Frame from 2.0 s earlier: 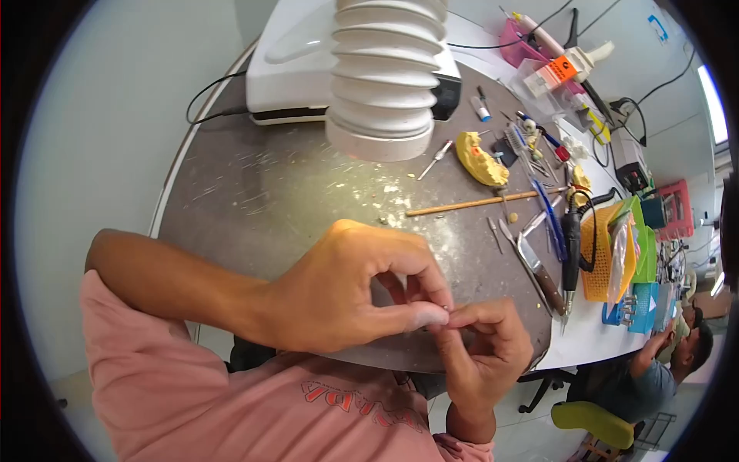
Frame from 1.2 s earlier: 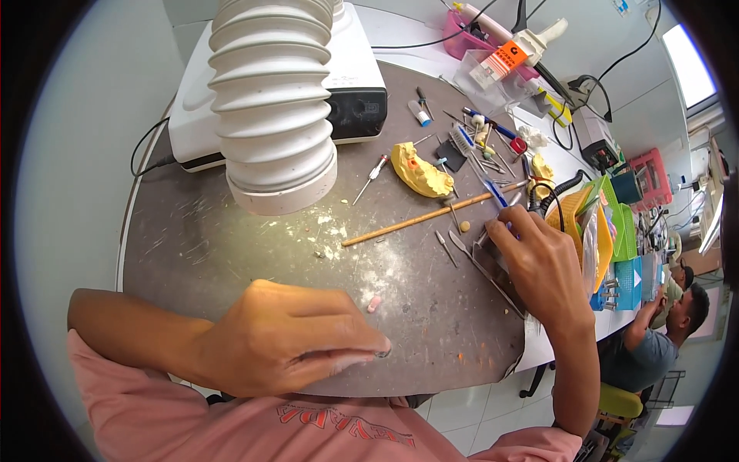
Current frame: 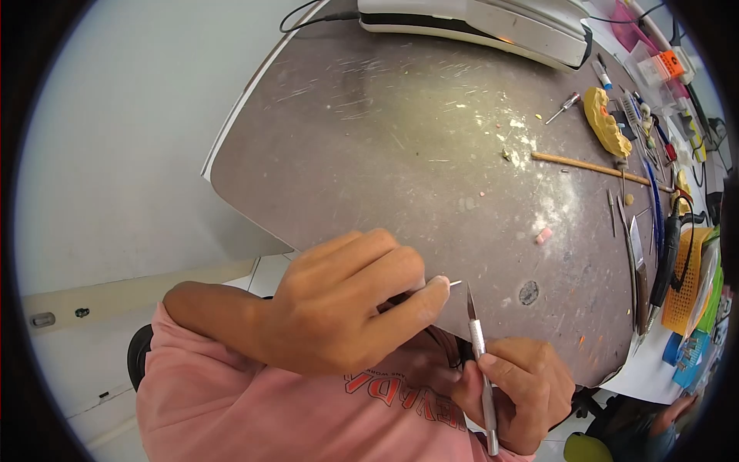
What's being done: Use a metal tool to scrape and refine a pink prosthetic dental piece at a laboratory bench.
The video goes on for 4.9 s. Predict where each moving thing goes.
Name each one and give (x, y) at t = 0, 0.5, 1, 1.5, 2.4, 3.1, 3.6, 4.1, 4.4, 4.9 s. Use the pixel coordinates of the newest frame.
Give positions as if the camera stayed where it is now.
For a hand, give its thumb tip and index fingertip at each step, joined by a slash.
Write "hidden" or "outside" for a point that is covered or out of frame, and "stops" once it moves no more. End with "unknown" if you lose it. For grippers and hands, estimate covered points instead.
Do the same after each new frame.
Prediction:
silver-handled scalpel: (482, 364) (472, 345) (470, 347) (469, 341) (448, 339) (441, 341) (441, 341) (427, 343) (429, 339) (424, 336)
thin metal rod tool: (454, 284) (453, 285) (454, 285) (451, 284) (435, 286) (426, 295) (426, 295) (417, 296) (417, 298) (413, 300)
left hand: (401, 309)/(433, 284) (402, 319)/(431, 284) (406, 310)/(424, 284) (417, 294)/(418, 288) (398, 297)/(414, 286) (391, 311)/(407, 296) (388, 309)/(405, 295) (381, 315)/(398, 297) (378, 321)/(395, 298) (375, 322)/(389, 301)
right hand: (464, 357)/(487, 354) (460, 348)/(468, 351) (470, 341)/(472, 353) (471, 342)/(469, 357) (446, 348)/(446, 353) (432, 353)/(442, 358) (442, 348)/(445, 362) (427, 351)/(433, 360) (434, 349)/(434, 359) (429, 354)/(437, 359)

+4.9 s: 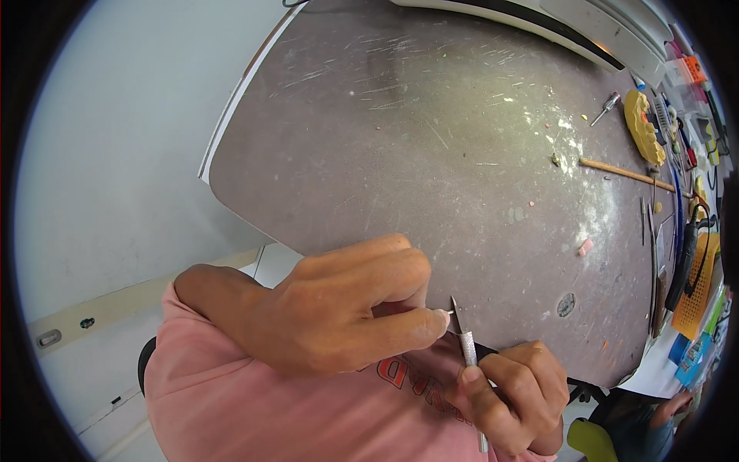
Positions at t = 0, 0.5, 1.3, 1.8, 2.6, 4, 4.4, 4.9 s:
silver-handled scalpel: (471, 362) (476, 359) (457, 364) (458, 357) (465, 362) (575, 431) (689, 193) (685, 182)
thin metal rod tool: (449, 313) (452, 310) (434, 304) (434, 305) (429, 304) hidden (437, 289) (597, 403)
left hand: (407, 336)/(426, 317) (408, 331)/(427, 315) (392, 313)/(410, 303) (412, 313)/(421, 307) (396, 311)/(403, 304) (373, 304)/(430, 297) (400, 284)/(430, 281) (541, 330)/(554, 298)
right hand: (464, 366)/(473, 373) (463, 360)/(473, 375) (435, 353)/(452, 365) (447, 348)/(455, 368) (448, 350)/(456, 364) (569, 373)/(588, 385) (692, 173)/(697, 153) (532, 349)/(556, 323)

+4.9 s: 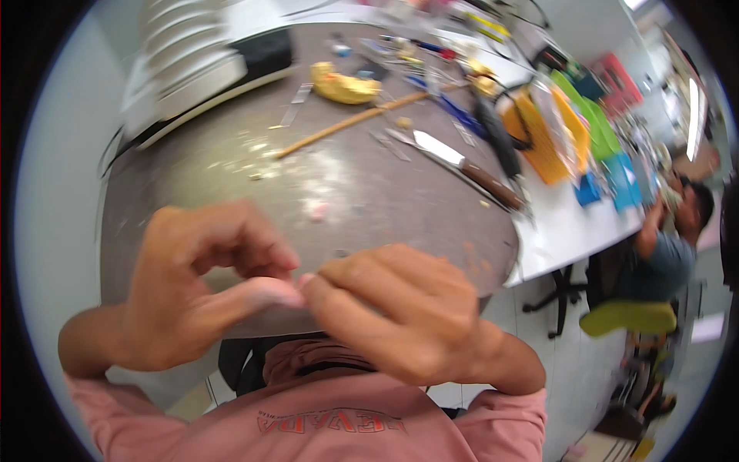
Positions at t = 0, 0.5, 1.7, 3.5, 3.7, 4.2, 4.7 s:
thin metal rod tool: (494, 308) (611, 281) (580, 254) (560, 258) (560, 258) (575, 256) (571, 260)
small pink dental piece: (318, 213) hidden (555, 251) stops
left hand: (297, 291)/(289, 262) (276, 218)/(298, 209) (540, 255)/(553, 248) (542, 253)/(541, 248) stops
right hand: (342, 312)/(313, 278) (600, 280)/(613, 275) (576, 257)/(588, 250) (558, 266)/(572, 261) (559, 267)/(573, 261) (576, 256)/(586, 250) (566, 268)/(584, 257)

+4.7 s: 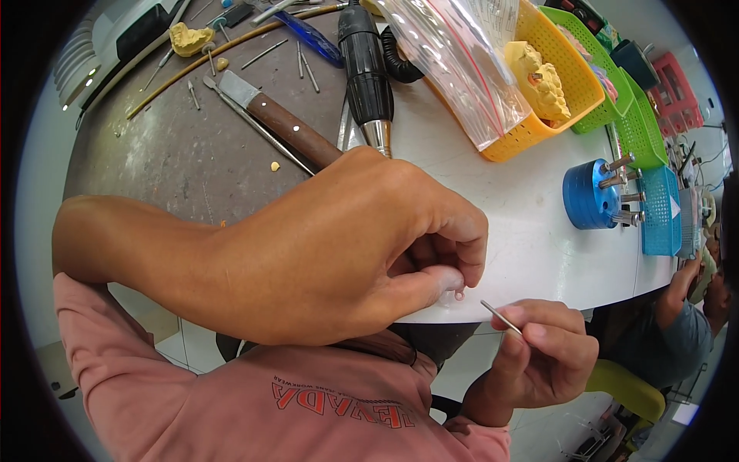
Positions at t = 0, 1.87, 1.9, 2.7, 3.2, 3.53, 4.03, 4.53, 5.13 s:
thin metal rod tool: (502, 318) (516, 304) (519, 306) (545, 302) (495, 311) (481, 301) (482, 302) (539, 304) (505, 321)
small pink dental piece: (458, 295) (441, 302) (441, 304) (466, 283) (466, 288) (466, 291) (468, 290) (470, 301) (485, 303)
left hand: (434, 280)/(445, 277) (403, 306)/(459, 290) (405, 305)/(463, 287) (448, 311)/(462, 273) (448, 317)/(463, 276) (445, 314)/(468, 277) (447, 313)/(469, 279) (446, 315)/(477, 290) (460, 321)/(483, 292)
right hand: (490, 328)/(530, 325) (517, 312)/(537, 314) (519, 313)/(538, 315) (560, 303)/(560, 299) (494, 315)/(514, 315) (477, 309)/(500, 304) (482, 310)/(501, 308) (534, 315)/(549, 304) (504, 322)/(521, 322)

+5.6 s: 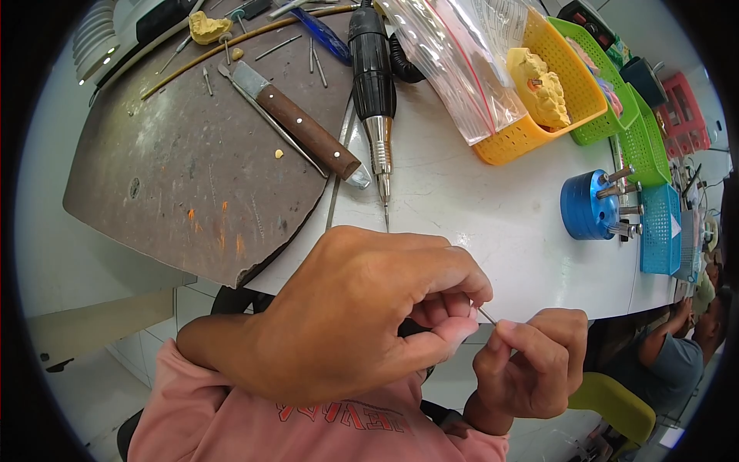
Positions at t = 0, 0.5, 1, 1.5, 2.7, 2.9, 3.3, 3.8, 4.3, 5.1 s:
thin metal rod tool: (487, 318) (492, 317) (529, 313) (501, 311) (524, 311) (504, 308) (497, 311) (487, 317) stops
right hand: (492, 326)/(504, 323) (496, 323)/(508, 323) (524, 316)/(541, 314) (498, 316)/(515, 310) (520, 315)/(537, 308) (502, 317)/(519, 308) (500, 322)/(515, 313) (479, 327)/(497, 322) stops

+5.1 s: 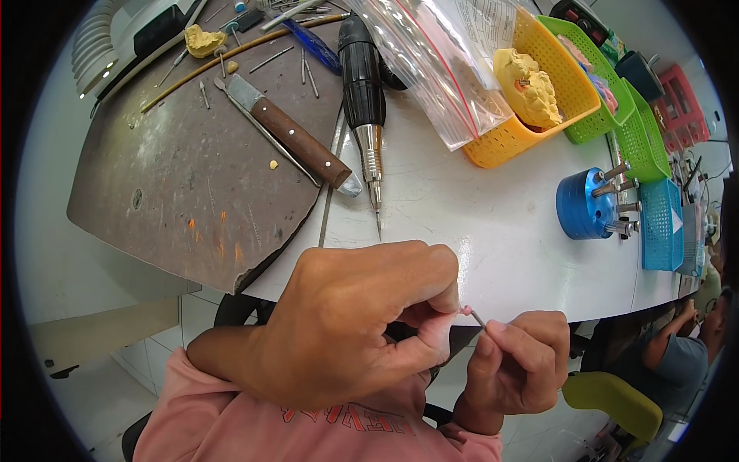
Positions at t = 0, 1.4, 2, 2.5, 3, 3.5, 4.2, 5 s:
thin metal rod tool: (479, 320) (482, 318) (478, 317) (513, 309) (491, 311) (492, 327) (477, 323) (478, 322)
left hand: (443, 314)/(435, 307) (428, 308)/(437, 306) (427, 310)/(438, 306) (429, 313)/(448, 305) (424, 307)/(448, 301) (420, 302)/(444, 303) (421, 302)/(442, 302) (430, 303)/(443, 307)
right hand: (474, 328)/(494, 324) (479, 327)/(499, 323) (467, 322)/(488, 315) (514, 320)/(526, 313) (492, 323)/(503, 318) (489, 334)/(507, 329) (475, 331)/(493, 325) (476, 322)/(494, 321)

